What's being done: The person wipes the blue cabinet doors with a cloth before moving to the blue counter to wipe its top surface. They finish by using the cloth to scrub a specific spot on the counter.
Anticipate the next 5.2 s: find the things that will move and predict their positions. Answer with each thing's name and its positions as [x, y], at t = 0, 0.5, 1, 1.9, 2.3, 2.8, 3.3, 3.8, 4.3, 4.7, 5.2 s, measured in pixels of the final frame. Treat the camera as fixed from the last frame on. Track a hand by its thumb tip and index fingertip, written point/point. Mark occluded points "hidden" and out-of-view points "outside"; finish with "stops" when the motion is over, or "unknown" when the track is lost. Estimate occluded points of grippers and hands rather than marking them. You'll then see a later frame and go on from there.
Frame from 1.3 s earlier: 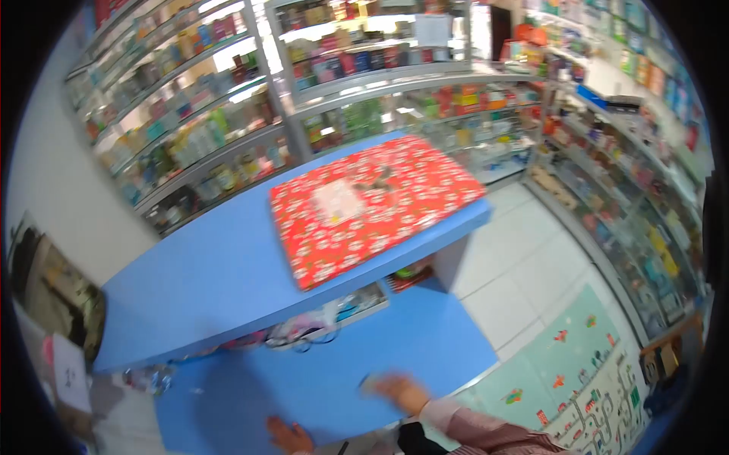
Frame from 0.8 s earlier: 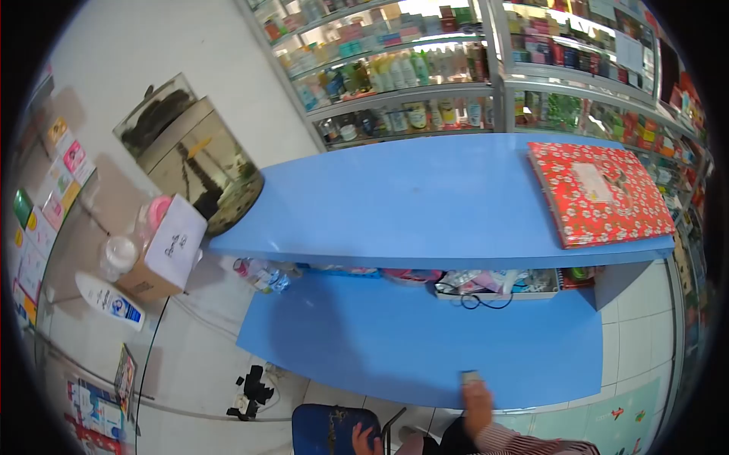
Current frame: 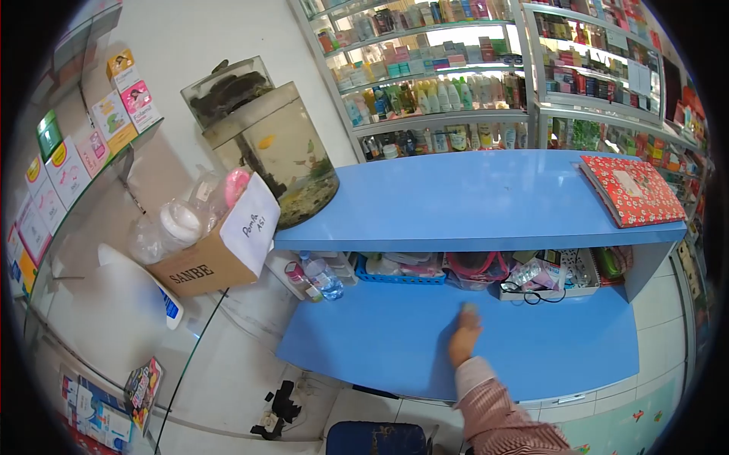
grey cleaning cloth: hidden hidden hidden [649, 216] [530, 222] [498, 170] [495, 170] [537, 213] [539, 215] [536, 216] [533, 207]

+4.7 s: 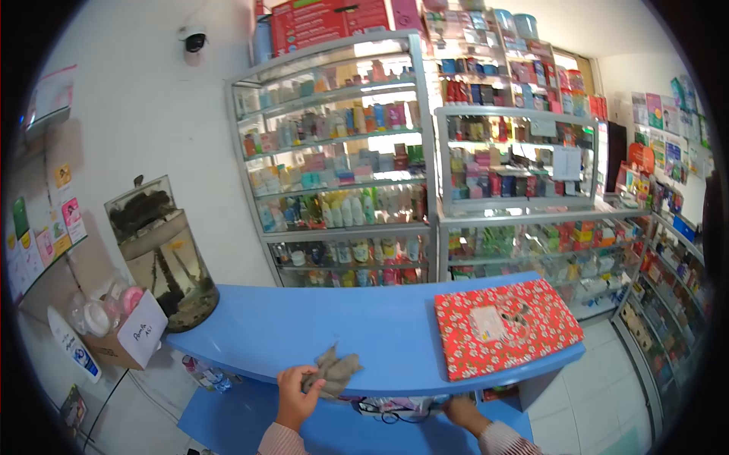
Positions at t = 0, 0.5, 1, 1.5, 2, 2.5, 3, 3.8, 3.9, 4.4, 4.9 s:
grey cleaning cloth: [334, 372] [329, 365] [327, 362] [325, 359] [317, 357] stops
left hand: [323, 380]/[315, 369] [333, 381]/[324, 367] [329, 379]/[322, 358] stops
right hand: [444, 412]/[444, 410] [342, 351]/[332, 343] [336, 341]/[324, 332] [337, 342]/[326, 333] [332, 338]/[322, 330] [331, 339]/[321, 332] [334, 341]/[324, 334] [330, 335]/[322, 330] stops

